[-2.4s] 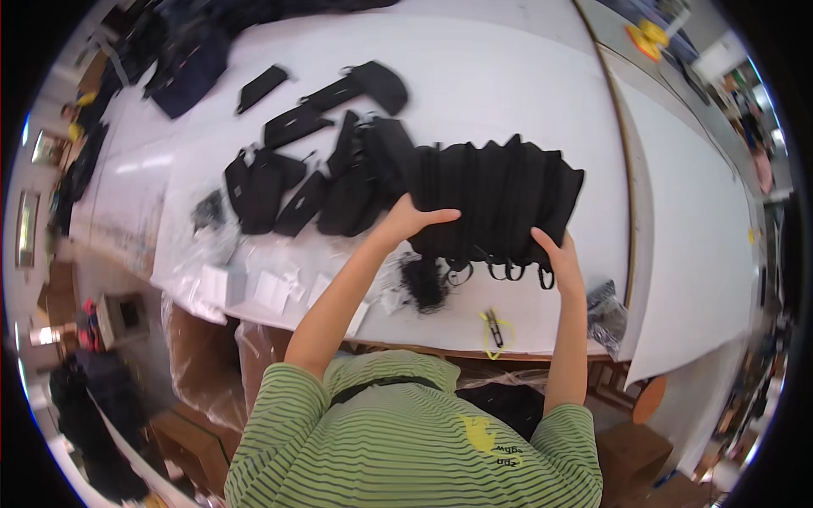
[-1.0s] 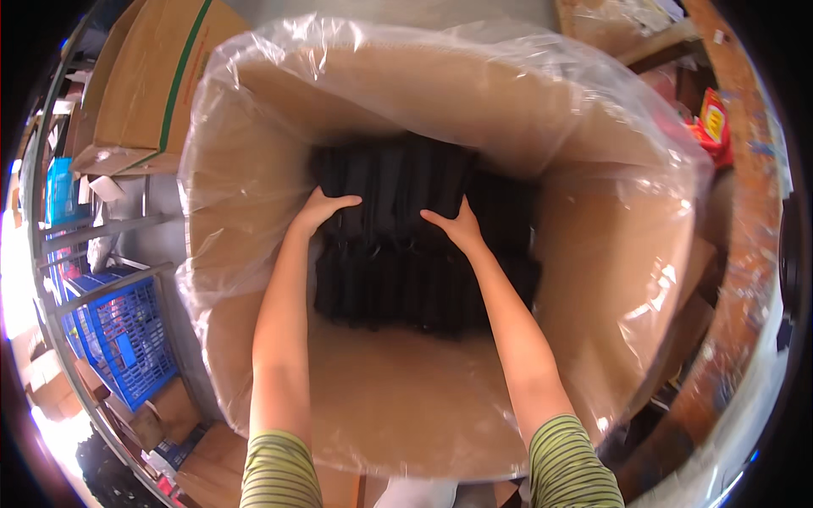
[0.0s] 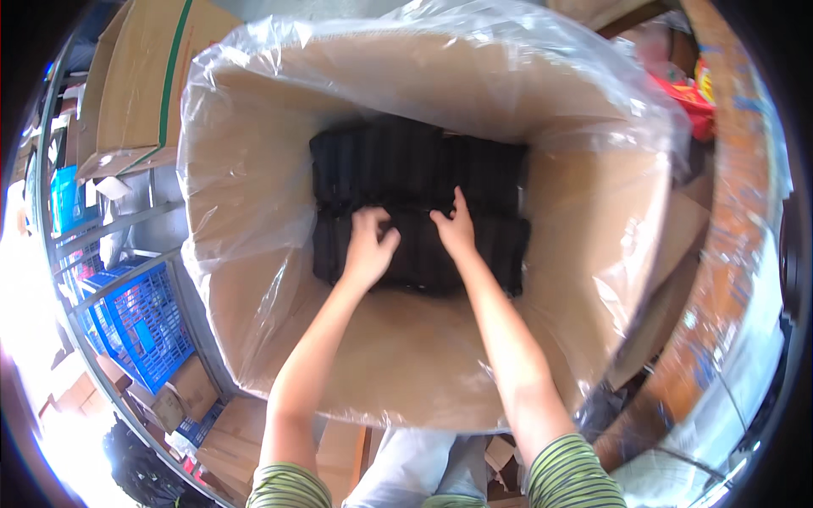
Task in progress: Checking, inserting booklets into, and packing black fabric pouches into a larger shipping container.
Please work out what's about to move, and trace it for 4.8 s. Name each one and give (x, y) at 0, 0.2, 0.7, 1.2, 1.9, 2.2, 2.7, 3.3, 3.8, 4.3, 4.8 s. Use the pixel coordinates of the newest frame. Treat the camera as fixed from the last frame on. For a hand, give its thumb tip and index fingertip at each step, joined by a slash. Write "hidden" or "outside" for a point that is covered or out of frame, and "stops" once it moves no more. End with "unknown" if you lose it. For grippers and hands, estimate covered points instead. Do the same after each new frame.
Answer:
small bunch of black pouches: hidden hidden hidden hidden hidden hidden hidden hidden (382, 456) (393, 489) outside
left hand: (388, 241)/(376, 226) (448, 463)/(446, 466) (454, 488)/(453, 479) (464, 491)/(459, 480) (485, 434)/(478, 427) (489, 447)/(486, 440) (479, 474)/(482, 467) (470, 482)/(473, 478) (469, 484)/(471, 476) (477, 470)/(473, 465) (483, 461)/(480, 451)
right hand: (425, 212)/(454, 186) (473, 293)/(491, 264) outside outside outside outside (402, 478)/(389, 477) (410, 467)/(398, 456) (407, 454)/(401, 458) (400, 493)/(397, 487) outside

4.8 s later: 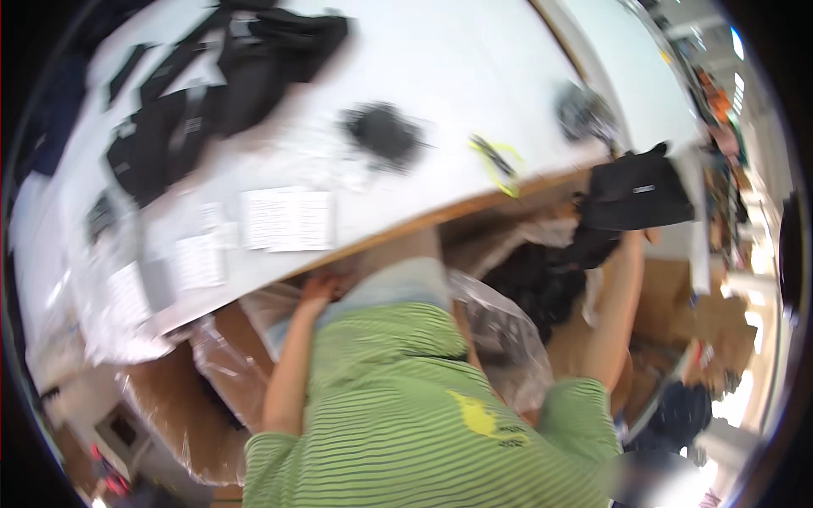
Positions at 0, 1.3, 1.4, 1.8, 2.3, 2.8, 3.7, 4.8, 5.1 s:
small bunch of black pouches: (629, 197) (272, 56) stops
large bunch of black pouches: hidden hidden hidden hidden hidden hidden hidden (502, 317) (520, 279)
clear plastic box liner: (498, 330) (498, 330) (498, 330) (488, 357) (481, 336) (483, 307) (490, 303) (475, 282) (475, 282)
left hand: (341, 275)/(342, 276) outside (551, 489)/outside (501, 326)/(489, 319) (439, 318)/(435, 320) (417, 270)/(417, 286) (470, 277)/(469, 268) (487, 277)/(470, 267) (533, 286)/(522, 263)
right hand: (622, 192)/(613, 185) (510, 121)/(509, 107) (565, 181)/(567, 173) (446, 350)/(465, 330) (446, 302)/(448, 303) (502, 247)/(497, 250) (491, 265)/(500, 260) (488, 254)/(490, 268) (521, 255)/(530, 263)

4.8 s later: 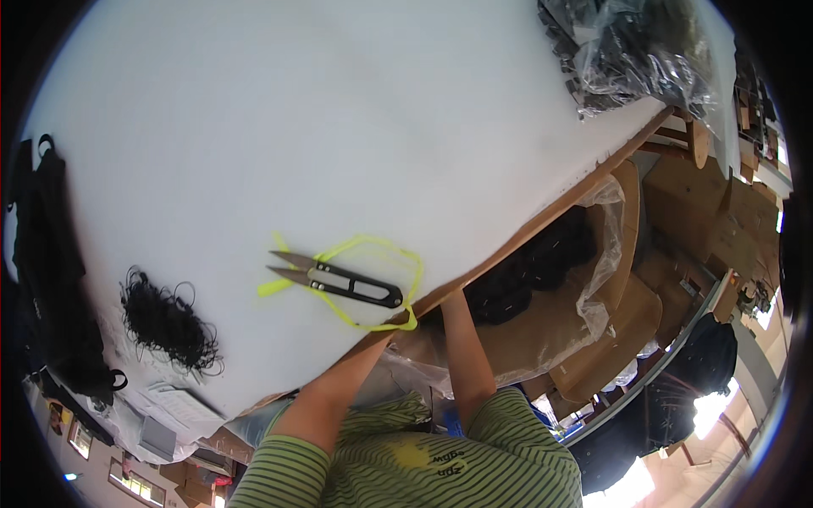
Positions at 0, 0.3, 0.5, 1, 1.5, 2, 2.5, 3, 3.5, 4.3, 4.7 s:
large bunch of black pouches: (489, 292) (503, 255) (529, 281) hidden (61, 247) (55, 297) (63, 293) stops
thin stack of white booklets: (182, 406) (182, 406) (182, 406) (182, 406) (182, 406) (182, 406) (182, 406) (183, 407) (195, 408) (192, 429) (190, 434)
left hand: (442, 291)/(423, 264) (507, 307)/(491, 266) (552, 364)/(553, 315) unknown
right hand: (446, 235)/(460, 235) (482, 270)/(507, 253) (527, 311)/(560, 281) unknown

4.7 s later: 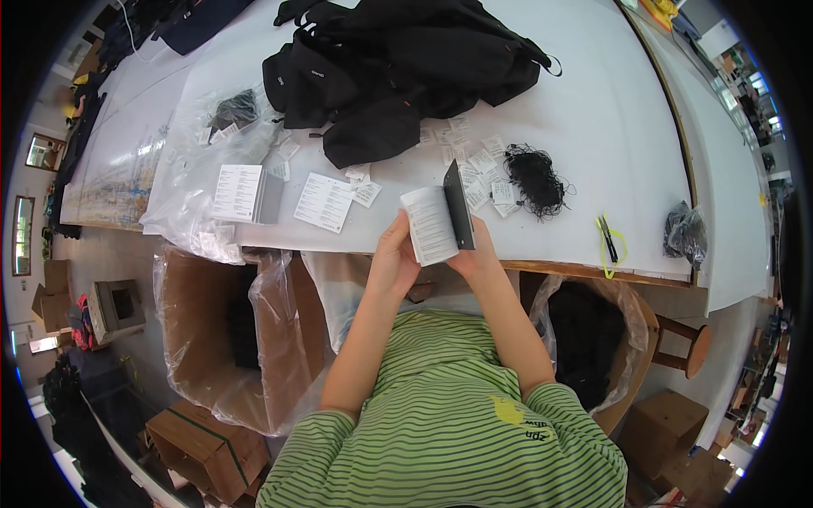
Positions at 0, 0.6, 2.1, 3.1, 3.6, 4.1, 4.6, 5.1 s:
thin stack of white booklets: (434, 221) (434, 209) (415, 190) (423, 206) (447, 215) (411, 201) (412, 206) (382, 214)
left hand: (398, 211)/(424, 204) (389, 210)/(410, 196) (387, 196)/(395, 187) (388, 214)/(405, 209) (414, 227)/(429, 222) (402, 216)/(389, 186) (390, 213)/(389, 199) (353, 205)/(354, 196)
right hand: (452, 201)/(426, 198) (456, 191)/(438, 187) (441, 190)/(431, 187) (452, 209)/(436, 210) (487, 222)/(470, 224) (444, 219)/(453, 192) (443, 220)/(445, 201) (413, 213)/(412, 202)

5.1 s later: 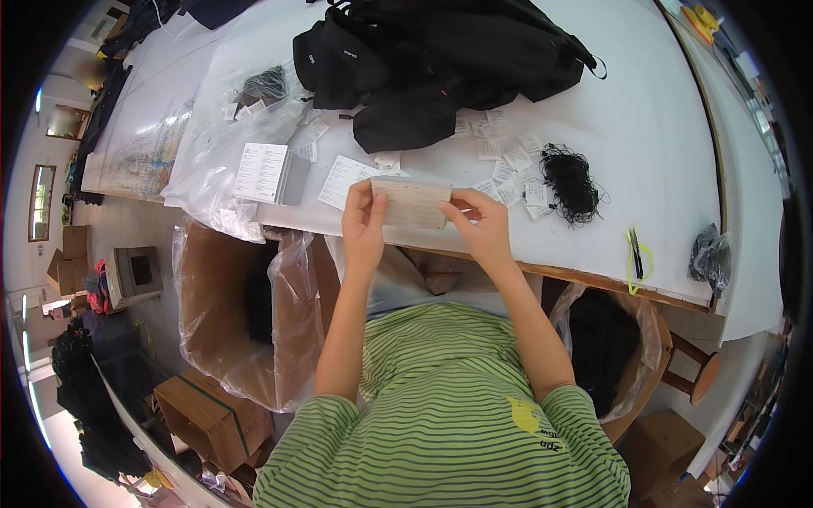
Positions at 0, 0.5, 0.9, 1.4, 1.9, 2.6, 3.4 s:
thin stack of white booklets: (410, 203) (358, 188) stops
thick stack of white booklets: (262, 171) (262, 171) (262, 171) (264, 163) (261, 158) (365, 174) (361, 174)
left hand: (381, 192)/(382, 183) (363, 183)/(330, 162) (384, 201)/(328, 157) (294, 179)/(239, 135) (283, 176)/(241, 136) (383, 205)/(347, 143) (388, 191)/(333, 144)
right hand: (442, 205)/(443, 194) (451, 226)/(445, 213) (498, 238)/(490, 234) (503, 237)/(493, 234) (501, 238)/(494, 225) (512, 236)/(504, 230) (541, 179)/(545, 175)

